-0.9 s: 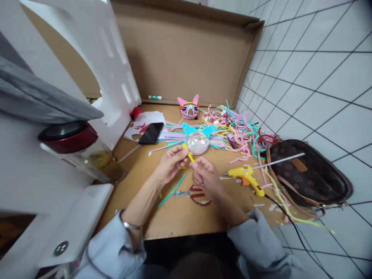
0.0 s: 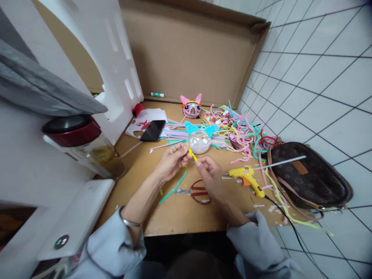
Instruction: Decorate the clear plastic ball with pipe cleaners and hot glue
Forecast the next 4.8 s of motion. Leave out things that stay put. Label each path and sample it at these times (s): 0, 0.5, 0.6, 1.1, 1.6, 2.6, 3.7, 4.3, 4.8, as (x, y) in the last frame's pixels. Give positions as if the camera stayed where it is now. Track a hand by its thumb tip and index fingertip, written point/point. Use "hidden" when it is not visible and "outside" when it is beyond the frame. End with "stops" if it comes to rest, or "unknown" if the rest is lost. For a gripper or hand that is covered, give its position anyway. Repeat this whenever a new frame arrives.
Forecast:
long yellow pipe cleaner: (194, 157) (194, 156) (193, 155) (198, 153) (190, 160) (197, 157) (185, 145) (186, 145) (187, 155)
left hand: (193, 147)/(186, 152) (189, 146)/(183, 145) (183, 143)/(178, 140) (179, 138)/(179, 142) (185, 140)/(182, 148) (167, 142)/(166, 129) (153, 133)/(155, 135) (164, 139)/(166, 143) (163, 140)/(164, 145)
right hand: (196, 162)/(197, 168) (196, 161)/(198, 167) (196, 161)/(199, 166) (201, 157)/(203, 163) (194, 165)/(196, 170) (198, 162)/(200, 167) (212, 157)/(212, 161) (216, 150)/(213, 149) (197, 174)/(197, 177)

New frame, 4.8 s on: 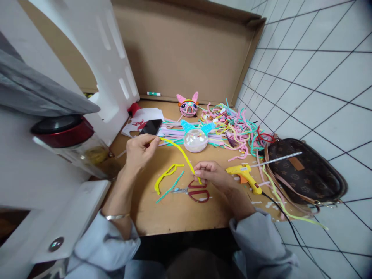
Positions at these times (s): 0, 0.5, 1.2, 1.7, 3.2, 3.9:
long yellow pipe cleaner: (184, 153) (170, 158) (147, 166) (186, 152) (183, 153) (188, 153)
left hand: (159, 139)/(161, 144) (179, 155)/(186, 148) (183, 154)/(183, 159) (182, 150)/(183, 158) (182, 152)/(179, 162) (182, 151)/(181, 161)
right hand: (194, 172)/(194, 175) (179, 157)/(184, 162) (189, 154)/(186, 162) (190, 154)/(187, 157) (201, 153)/(195, 155) (199, 151)/(196, 157)

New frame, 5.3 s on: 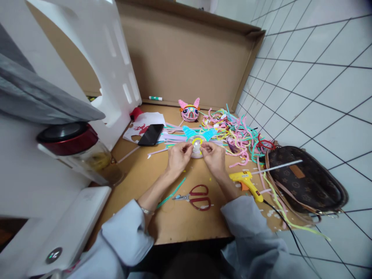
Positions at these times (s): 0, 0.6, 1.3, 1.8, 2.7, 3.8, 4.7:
long yellow pipe cleaner: (194, 141) (193, 143) (194, 143) (194, 143) (194, 164) (194, 166) (194, 169)
left hand: (192, 147)/(193, 149) (192, 149)/(192, 151) (192, 151)/(196, 147) (192, 151)/(195, 146) (191, 152)/(194, 146) (193, 150)/(194, 144) (192, 153)/(197, 142)

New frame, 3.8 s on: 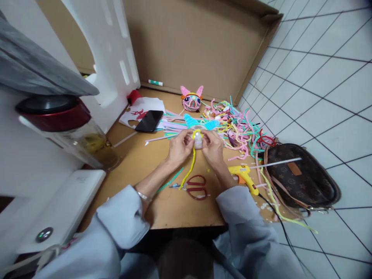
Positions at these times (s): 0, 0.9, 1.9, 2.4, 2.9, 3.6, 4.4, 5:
long yellow pipe cleaner: (194, 157) (198, 160) (195, 159) (197, 159) (196, 158) (198, 158) (198, 159) (177, 146)
left hand: (193, 141)/(195, 134) (192, 143)/(198, 132) (192, 142)/(198, 132) (192, 140)/(196, 132) (194, 140)/(193, 140) (195, 142)/(193, 144) (194, 142)/(192, 145) (184, 128)/(178, 129)
right hand: (204, 140)/(198, 133) (205, 140)/(198, 132) (204, 139)/(199, 132) (205, 137)/(203, 131) (203, 137)/(202, 139) (200, 136)/(201, 138) (198, 137)/(201, 138) (192, 197)/(190, 194)

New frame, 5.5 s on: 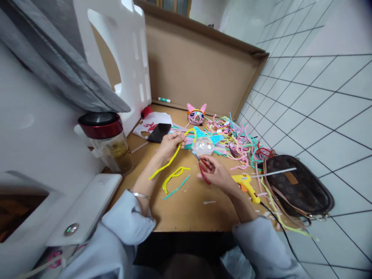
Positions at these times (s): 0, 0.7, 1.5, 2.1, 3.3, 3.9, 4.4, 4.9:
long yellow pipe cleaner: (176, 153) (169, 161) (161, 188) (160, 197) stops
short yellow pipe cleaner piece: hidden hidden (193, 163) (194, 145) (203, 159) (204, 154) (203, 152) (204, 144)
red-handled scissors: (203, 165) (198, 161) (192, 171) (188, 171) (194, 171) stops
left hand: (190, 137)/(185, 139) (190, 151)/(187, 152) (191, 161)/(191, 163) (194, 147)/(188, 150) (201, 162)/(200, 166) (210, 157)/(202, 159) (207, 154)/(202, 157) (204, 149)/(201, 149)
right hand: (197, 176)/(199, 160) (189, 162)/(191, 155) (185, 173)/(186, 170) (191, 171)/(185, 170) (205, 161)/(202, 165) (207, 155)/(203, 156) (203, 155)/(202, 156) (208, 150)/(208, 151)

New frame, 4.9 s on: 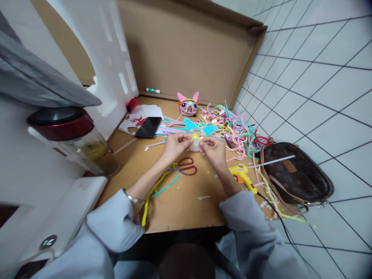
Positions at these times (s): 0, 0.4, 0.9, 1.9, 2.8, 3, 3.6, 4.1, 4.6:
left hand: (195, 142)/(192, 142) (194, 139)/(191, 141) (192, 140)/(191, 141) (197, 143)/(195, 136) (196, 143)/(197, 140) (195, 142)/(195, 140) (196, 143)/(198, 137) stops

